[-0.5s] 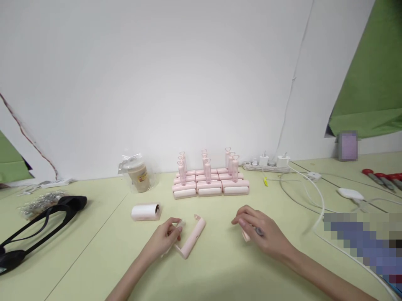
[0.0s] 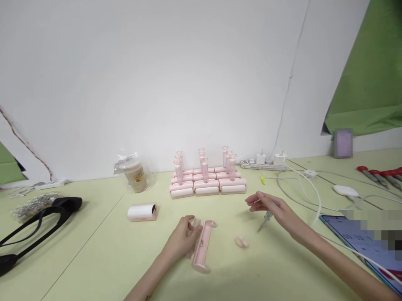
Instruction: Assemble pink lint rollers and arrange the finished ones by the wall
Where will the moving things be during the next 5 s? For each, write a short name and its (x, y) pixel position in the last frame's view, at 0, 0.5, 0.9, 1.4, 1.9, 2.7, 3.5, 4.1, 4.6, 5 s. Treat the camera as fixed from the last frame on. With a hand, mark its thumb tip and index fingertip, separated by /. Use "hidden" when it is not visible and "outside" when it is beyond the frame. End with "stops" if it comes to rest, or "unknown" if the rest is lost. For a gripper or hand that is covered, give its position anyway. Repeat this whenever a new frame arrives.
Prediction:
pink lint roller frame: (203, 246) (230, 239) (277, 209) (281, 210) stops
translucent pink roller handle: (193, 232) (217, 232) (242, 220) (271, 207) stops
pink end caps: (242, 242) (235, 254) (256, 242) (280, 229) (302, 217) stops
thin metal pry tool: (265, 220) (275, 246) (276, 236) (277, 224) (277, 213) (249, 231) (242, 252) (237, 258) (237, 255) (237, 253)
pink lint roller frame with handle: (232, 182) (232, 182) (232, 182) (232, 182) (225, 221) (208, 253) (217, 268) (215, 264) (224, 266) (224, 266)
white lint paper roll: (233, 189) (233, 189) (233, 189) (233, 189) (224, 232) (196, 247) (205, 254) (203, 246) (198, 240) (198, 238)
clear plastic roller cover: hidden hidden hidden hidden (225, 235) (202, 218) (206, 220) stops
pink oval end cap: hidden hidden hidden hidden hidden hidden hidden (211, 234) (202, 228) (205, 228)
left hand: (198, 226)/(193, 218) (229, 244)/(218, 222) (279, 213)/(258, 198) (258, 213)/(238, 200) (218, 246)/(203, 213) (193, 224)/(207, 223) (219, 257)/(217, 240) (219, 251)/(218, 237) (216, 240)/(207, 231) (210, 241)/(206, 230)
right hand: (257, 192)/(249, 203) (237, 272)/(229, 249) (293, 227)/(290, 225) (255, 187)/(255, 185) (245, 229)/(234, 217) (234, 261)/(216, 250) (235, 254)/(233, 258) (229, 256)/(220, 257) unknown

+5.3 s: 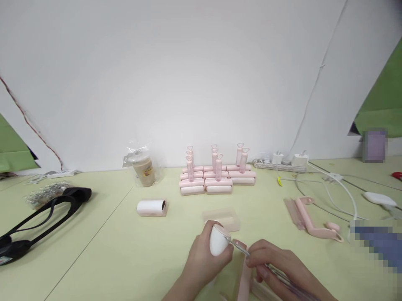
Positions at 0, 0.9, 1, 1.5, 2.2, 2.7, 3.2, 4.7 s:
thin metal pry tool: (264, 264) (263, 265) (266, 258) (258, 201) (245, 185) (259, 231) (249, 214) (274, 249)
white lint paper roll: (218, 242) (217, 241) (216, 238) (214, 219) (229, 201) (212, 190) (207, 187) (156, 212)
clear plastic roller cover: (222, 220) (222, 220) (222, 220) (222, 220) (222, 220) (222, 220) (222, 220) (157, 219)
pink oval end cap: (221, 231) (220, 230) (225, 222) (230, 223) (230, 223) (230, 223) hidden hidden
pink oval end cap: hidden hidden hidden hidden (228, 253) (225, 267) (214, 218) hidden
left hand: (228, 246)/(223, 234) (225, 246)/(221, 233) (224, 243)/(221, 231) (222, 222)/(216, 209) (231, 208)/(226, 186) (218, 195)/(209, 179) (214, 193)/(206, 175) (155, 216)/(160, 204)
right hand: (262, 269)/(251, 272) (259, 264)/(245, 265) (257, 256)/(242, 255) (239, 197)/(247, 203) (253, 171)/(246, 178) (227, 272)/(231, 259) (215, 211)/(227, 219) (264, 264)/(275, 260)

